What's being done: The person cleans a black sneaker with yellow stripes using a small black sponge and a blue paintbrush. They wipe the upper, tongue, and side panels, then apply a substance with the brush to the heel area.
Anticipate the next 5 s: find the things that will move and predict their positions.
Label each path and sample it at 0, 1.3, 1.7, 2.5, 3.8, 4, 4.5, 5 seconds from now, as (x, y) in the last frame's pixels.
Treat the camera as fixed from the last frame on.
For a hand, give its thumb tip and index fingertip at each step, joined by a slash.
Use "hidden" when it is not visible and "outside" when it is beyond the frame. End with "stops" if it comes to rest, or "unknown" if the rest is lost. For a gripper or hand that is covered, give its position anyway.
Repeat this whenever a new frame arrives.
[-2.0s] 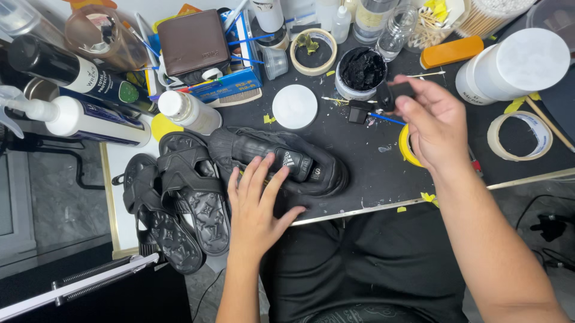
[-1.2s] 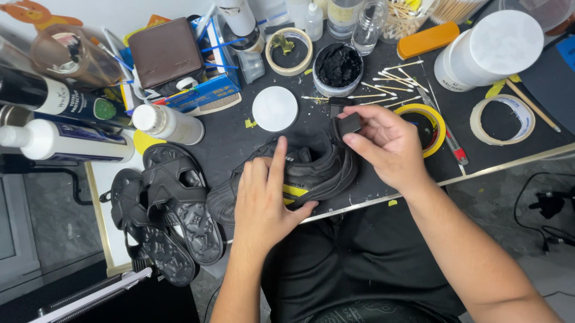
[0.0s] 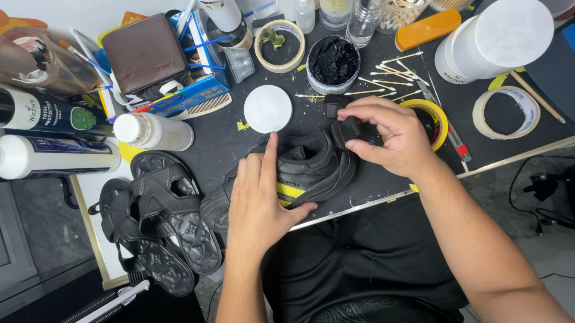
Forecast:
small black sponge applicator: (347, 133) (339, 120) (342, 156) (332, 122) (333, 146) (328, 121) (327, 121) (339, 138)
left hand: (310, 213)/(270, 133) (312, 210)/(269, 130) (312, 215)/(270, 131) (313, 214)/(271, 130) (314, 211)/(303, 153) (313, 210)/(303, 154) (313, 210)/(303, 153) (312, 210)/(301, 150)
right hand: (349, 147)/(344, 115) (338, 135)/(342, 100) (345, 170)/(343, 139) (336, 138)/(331, 105) (335, 162)/(333, 128) (327, 138)/(324, 104) (328, 138)/(327, 105) (339, 152)/(344, 122)

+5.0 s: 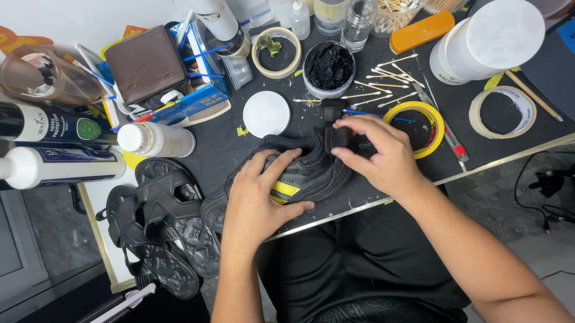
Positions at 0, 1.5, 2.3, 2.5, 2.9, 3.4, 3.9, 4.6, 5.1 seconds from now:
black sneaker with yellow stripes: (282, 179) (280, 181) (279, 180) (281, 180) (278, 175) (277, 174) (276, 174) (282, 176) (263, 183)
small black sponge applicator: (336, 139) (330, 149) (310, 171) (338, 136) (341, 140) (319, 174) (329, 158) (357, 123) (355, 135)
left hand: (311, 210)/(298, 151) (315, 203)/(280, 156) (314, 193)/(278, 154) (316, 202)/(279, 157) (313, 201)/(277, 154) (310, 196)/(275, 149) (311, 199)/(272, 150) (313, 198)/(273, 150) (290, 209)/(229, 211)
right hand: (337, 152)/(341, 123) (325, 155)/(339, 132) (302, 178)/(317, 159) (332, 142)/(348, 120) (335, 146)/(353, 127) (312, 179)/(327, 163) (324, 163)/(342, 149) (356, 136)/(360, 103) (367, 138)/(357, 113)

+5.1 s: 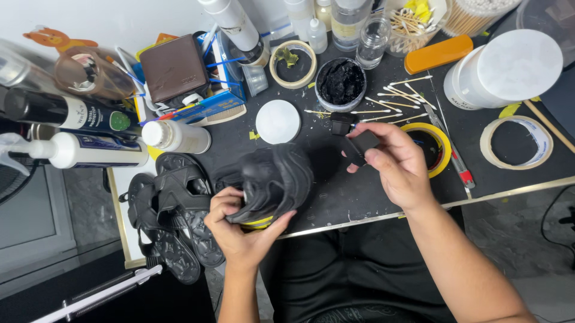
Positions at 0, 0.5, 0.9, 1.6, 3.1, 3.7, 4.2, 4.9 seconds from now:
black sneaker with yellow stripes: (268, 184) (263, 189) (283, 185) (289, 182) (287, 180) (288, 181) (300, 180) (301, 183)
small black sponge applicator: (360, 147) (384, 166) (385, 156) (380, 151) (373, 163) (363, 159) (363, 144) (348, 74)
left hand: (291, 212)/(233, 206) (282, 220)/(219, 207) (305, 205)/(273, 198) (338, 148)/(321, 157) (327, 160)/(316, 165) (309, 214)/(290, 191) (310, 217)/(276, 186) (313, 216)/(271, 175)
right hand: (371, 151)/(364, 126) (385, 182)/(392, 150) (386, 171)/(392, 135) (376, 162)/(380, 139) (374, 173)/(378, 156) (363, 174)/(364, 158) (356, 156)/(368, 138) (343, 86)/(352, 62)

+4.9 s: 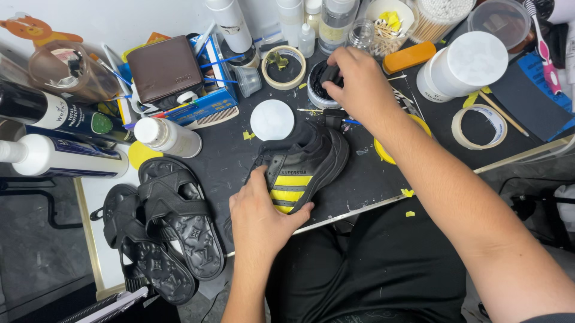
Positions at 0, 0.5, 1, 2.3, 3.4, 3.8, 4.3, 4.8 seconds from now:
black sneaker with yellow stripes: (295, 175) (288, 170) (284, 170) (280, 178) (282, 160) (280, 161) (287, 163) (291, 167)
small black sponge applicator: (331, 75) (330, 112) (302, 154) (285, 159) (307, 145) (294, 152) (338, 120) (334, 67)
left hand: (308, 207)/(265, 169) (307, 200)/(263, 163) (309, 200)/(265, 162) (311, 202)/(265, 164) (311, 188)/(270, 174) (308, 187)/(271, 174) (314, 191)/(272, 173) (313, 195)/(271, 180)
right hand: (326, 86)/(334, 64) (330, 127)/(337, 97) (305, 167)/(305, 141) (291, 174)/(293, 151) (301, 150)/(306, 140) (293, 157)/(298, 144) (334, 125)/(340, 113) (337, 72)/(337, 62)

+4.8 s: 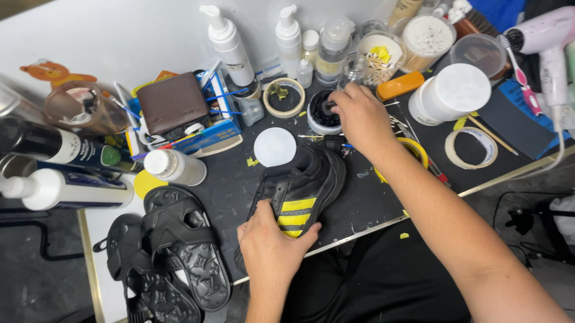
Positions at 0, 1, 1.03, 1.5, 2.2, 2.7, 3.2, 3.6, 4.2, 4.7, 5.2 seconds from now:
black sneaker with yellow stripes: (295, 199) (286, 198) (286, 198) (285, 199) (284, 207) (283, 202) (281, 203) (284, 192) (288, 192) (290, 193) (293, 195)
small black sponge applicator: (331, 105) (316, 180) (316, 180) (310, 181) (281, 190) (293, 195) (283, 190) (320, 181) (316, 169) (317, 170) (308, 185)
left hand: (317, 226)/(276, 213) (314, 224)/(271, 205) (313, 224)/(271, 205) (312, 225)/(271, 204) (312, 225)/(270, 200) (313, 224)/(270, 199) (311, 224)/(269, 200) (303, 218)/(254, 168) (310, 209)/(279, 166) (314, 212)/(294, 168) (314, 213)/(293, 171)
right hand: (334, 109)/(333, 101) (333, 186)/(315, 178) (331, 186)/(313, 179) (327, 187)/(312, 181) (294, 199)/(282, 189) (311, 198)/(297, 189) (299, 199)/(287, 192) (324, 187)/(323, 174) (329, 169)/(315, 164) (329, 176)/(314, 170) (328, 188)/(308, 181)

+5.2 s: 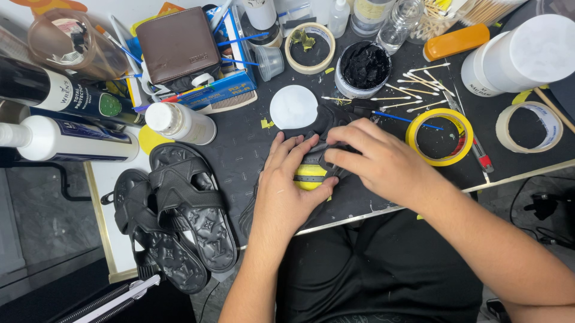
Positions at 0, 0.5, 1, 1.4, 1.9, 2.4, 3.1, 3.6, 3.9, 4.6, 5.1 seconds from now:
small black sponge applicator: (331, 156) (351, 143) (339, 164) (353, 150) (333, 156) (343, 142) (329, 167) (346, 140) (349, 137) (359, 150) (327, 175)
left hand: (333, 187)/(314, 138) (334, 183)/(315, 139) (334, 185)/(317, 140) (335, 186)/(318, 141) (335, 186)/(318, 139) (335, 186)/(316, 140) (331, 187)/(317, 139) (333, 188)/(316, 137) (333, 188)/(315, 138) (339, 191)/(291, 135) (335, 203)/(306, 167)
right hand: (353, 162)/(332, 152) (360, 147)/(346, 139) (357, 162)/(338, 153) (369, 151)/(350, 143) (352, 155)/(336, 148) (357, 145)/(342, 137) (355, 164)/(338, 157) (361, 140)/(345, 133) (364, 138)/(350, 131) (368, 153)/(363, 141) (329, 179)/(333, 166)

